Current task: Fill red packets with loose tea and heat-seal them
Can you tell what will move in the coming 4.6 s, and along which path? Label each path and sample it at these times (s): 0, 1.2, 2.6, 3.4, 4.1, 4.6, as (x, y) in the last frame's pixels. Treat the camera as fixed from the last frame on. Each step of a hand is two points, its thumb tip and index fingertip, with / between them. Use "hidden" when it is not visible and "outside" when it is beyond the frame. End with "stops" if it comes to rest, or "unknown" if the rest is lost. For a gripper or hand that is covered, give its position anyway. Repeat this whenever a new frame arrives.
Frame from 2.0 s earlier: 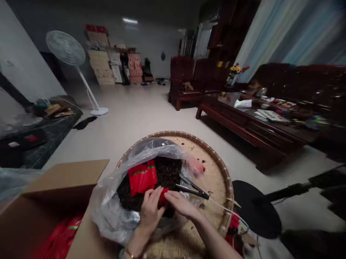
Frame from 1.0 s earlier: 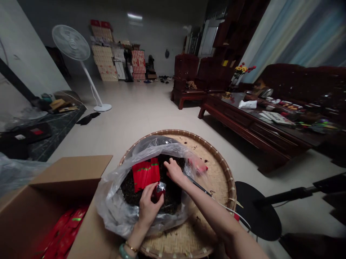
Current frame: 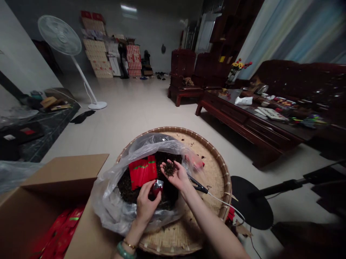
handful of loose tea leaves: (170, 169) (173, 177) (166, 183) hidden hidden hidden
left hand: (158, 190)/(156, 181) (159, 190)/(157, 181) (163, 192)/(162, 179) (164, 192)/(162, 180) (163, 193)/(161, 180) (165, 195)/(163, 181)
right hand: (173, 162)/(169, 161) (173, 170)/(169, 168) (170, 185)/(163, 177) (169, 189)/(160, 178) (170, 183)/(162, 182) (167, 193)/(164, 195)

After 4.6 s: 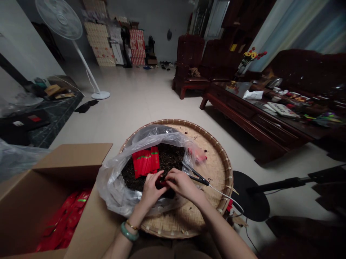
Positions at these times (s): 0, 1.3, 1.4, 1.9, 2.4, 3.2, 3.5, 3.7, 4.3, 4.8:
red foil tea packet: (162, 181) (161, 184) (162, 184) (162, 185) (162, 186) (162, 185) (167, 182) (169, 184) (166, 188) (166, 189)
left hand: (165, 184)/(163, 171) (163, 185)/(166, 183) (163, 184)/(166, 183) (163, 186)/(165, 184) (161, 185)/(165, 184) (168, 186)/(165, 184) (169, 188)/(167, 181) (171, 193)/(169, 183) (174, 195)/(170, 190) (175, 193)/(170, 189)
right hand: (167, 182)/(164, 184) (162, 189)/(164, 186) (161, 188)/(162, 183) (163, 189)/(164, 182) (160, 191)/(162, 186) (166, 185)/(164, 183) (172, 172)/(170, 171) (168, 176)/(170, 178) (167, 178)/(168, 181) (171, 175)/(170, 177)

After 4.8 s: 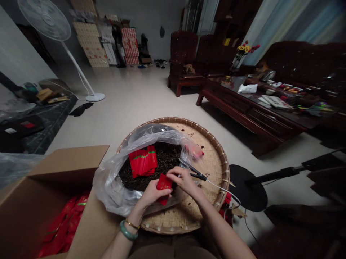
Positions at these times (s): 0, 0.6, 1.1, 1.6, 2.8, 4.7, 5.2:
black corded heat sealer: (194, 172) (186, 166) (170, 174) (171, 175) (184, 167) (190, 170) (190, 170)
left hand: (172, 190)/(169, 186) (169, 184)/(165, 180) (171, 190)/(166, 186) stops
right hand: (168, 173)/(167, 175) (183, 171)/(182, 160) (170, 178)/(166, 174) (173, 179)/(169, 172) (182, 170)/(183, 162) unknown

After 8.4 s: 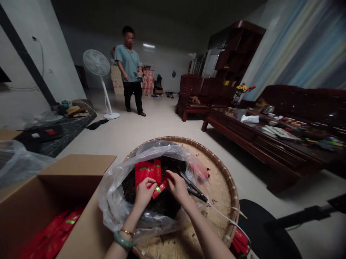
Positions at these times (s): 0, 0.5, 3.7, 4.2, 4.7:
red foil tea packet: (161, 187) (161, 187) hidden hidden (168, 184)

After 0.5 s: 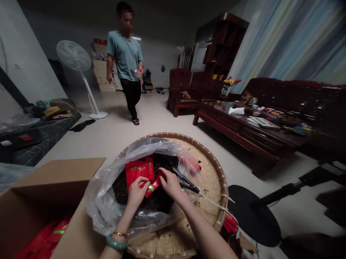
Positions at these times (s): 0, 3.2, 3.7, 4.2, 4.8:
red foil tea packet: (154, 185) hidden hidden (161, 181) (156, 184)

